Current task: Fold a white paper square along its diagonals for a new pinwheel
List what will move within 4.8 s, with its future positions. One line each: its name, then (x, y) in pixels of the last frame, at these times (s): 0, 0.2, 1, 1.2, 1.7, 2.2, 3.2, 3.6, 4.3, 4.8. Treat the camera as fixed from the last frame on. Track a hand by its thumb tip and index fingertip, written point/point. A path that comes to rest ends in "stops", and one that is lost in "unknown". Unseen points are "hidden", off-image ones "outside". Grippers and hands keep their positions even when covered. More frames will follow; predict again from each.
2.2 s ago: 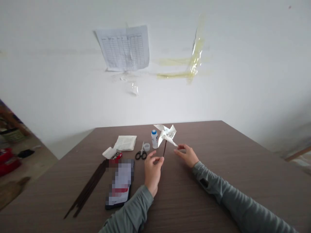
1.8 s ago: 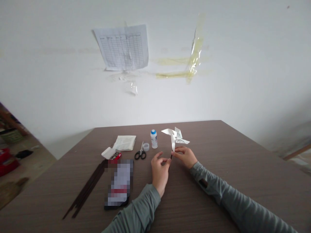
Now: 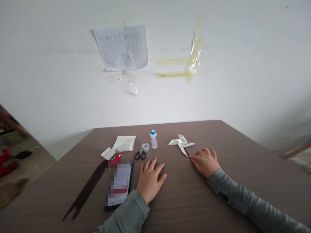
white paper pinwheel on a dark stick: (182, 144) (187, 142) (204, 138) (208, 138) stops
left hand: (162, 174)/(165, 165) (161, 174)/(164, 165) (161, 175)/(163, 165) (161, 175)/(163, 165) (160, 175)/(163, 165) (162, 176)/(163, 164) (130, 150)/(133, 148) (128, 149)/(131, 151) stops
right hand: (193, 158)/(188, 159) (199, 156)/(194, 156) (216, 149)/(212, 152) (218, 149)/(214, 151) (208, 148)/(204, 148) (172, 163)/(166, 158) stops

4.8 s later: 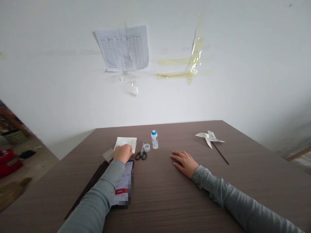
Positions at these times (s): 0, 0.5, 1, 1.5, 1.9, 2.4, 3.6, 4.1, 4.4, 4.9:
white printed paper square: (126, 143) (126, 142) (125, 139) (126, 140) (126, 144) (126, 144) (133, 143) (145, 150) (149, 156) (150, 158)
left hand: (129, 151)/(132, 153) (130, 151)/(131, 153) (126, 143)/(129, 144) (129, 146)/(130, 146) (123, 153)/(126, 150) (121, 153)/(126, 154) (128, 145)/(132, 148) (143, 157)/(147, 161) (150, 168)/(154, 171) (153, 168)/(157, 162)

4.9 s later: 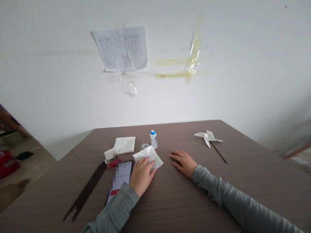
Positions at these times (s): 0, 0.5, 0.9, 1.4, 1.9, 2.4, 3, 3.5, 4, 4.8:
white printed paper square: (149, 158) (159, 164) (164, 165) (165, 167) (164, 167) (166, 167) (166, 168) (168, 168) (170, 170) (168, 161)
left hand: (151, 168)/(155, 161) (158, 172)/(165, 167) (162, 175)/(167, 164) (159, 175)/(160, 164) (162, 172)/(163, 162) (161, 173)/(157, 159) (160, 171)/(164, 163) (154, 167)/(158, 159) (162, 176)/(166, 167) (158, 166)/(159, 172)
right hand: (172, 163)/(167, 157) (173, 162)/(167, 157) (171, 169)/(163, 160) (174, 171)/(167, 159) (168, 171)/(160, 161) (171, 172)/(167, 158) (171, 172)/(161, 162) (175, 173)/(167, 164) (179, 178)/(171, 166) (176, 163)/(176, 168)

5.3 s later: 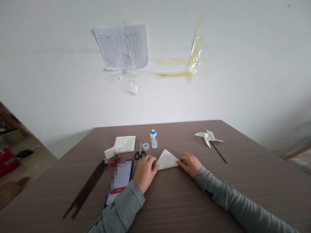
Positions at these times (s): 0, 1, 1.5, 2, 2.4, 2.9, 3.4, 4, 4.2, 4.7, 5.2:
left hand: (154, 165)/(158, 163) (164, 168)/(170, 161) (163, 167)/(169, 161) (164, 164)/(169, 162) (165, 166)/(169, 163) (164, 166)/(169, 162) (164, 167)/(168, 163) (164, 166)/(168, 163) (164, 166)/(168, 163) (165, 167)/(168, 162) (154, 170)/(162, 163)
right hand: (175, 160)/(176, 167) (176, 161)/(173, 162) (175, 162)/(173, 164) (175, 162)/(174, 165) (172, 164)/(174, 163) (172, 165)/(175, 159) (181, 165)/(180, 157) (179, 163)/(173, 159) (172, 165)/(171, 161) (172, 167)/(170, 160) (171, 167)/(169, 161)

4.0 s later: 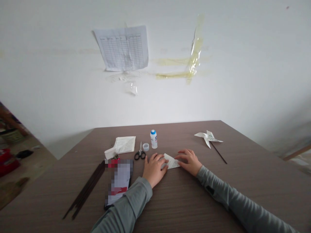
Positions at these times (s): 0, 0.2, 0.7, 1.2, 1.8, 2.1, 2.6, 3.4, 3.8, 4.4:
left hand: (164, 166)/(168, 163) (165, 166)/(169, 163) (165, 167)/(169, 162) (155, 170)/(163, 163) (150, 172)/(158, 162) (147, 172)/(155, 158) (160, 168)/(163, 160) stops
right hand: (179, 163)/(173, 160) (173, 165)/(171, 162) (172, 167)/(171, 161) (171, 168)/(169, 161) (172, 168)/(170, 161) (173, 167)/(172, 161) (171, 167)/(168, 162) (172, 169)/(170, 158) (183, 167)/(179, 155) (177, 164)/(172, 160)

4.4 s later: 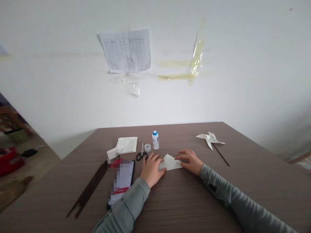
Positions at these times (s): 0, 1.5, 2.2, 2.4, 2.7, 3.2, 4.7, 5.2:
left hand: (162, 170)/(164, 161) (154, 171)/(160, 165) (153, 169)/(162, 165) (159, 168)/(163, 168) (167, 168)/(165, 169) (163, 169)/(165, 161) (153, 168)/(157, 161) (155, 167)/(159, 163)
right hand: (179, 164)/(174, 161) (184, 168)/(177, 163) (180, 165)/(175, 162) (174, 167)/(171, 163) (170, 169)/(170, 163) (175, 168)/(171, 162) (183, 164)/(177, 159) (178, 162)/(174, 158)

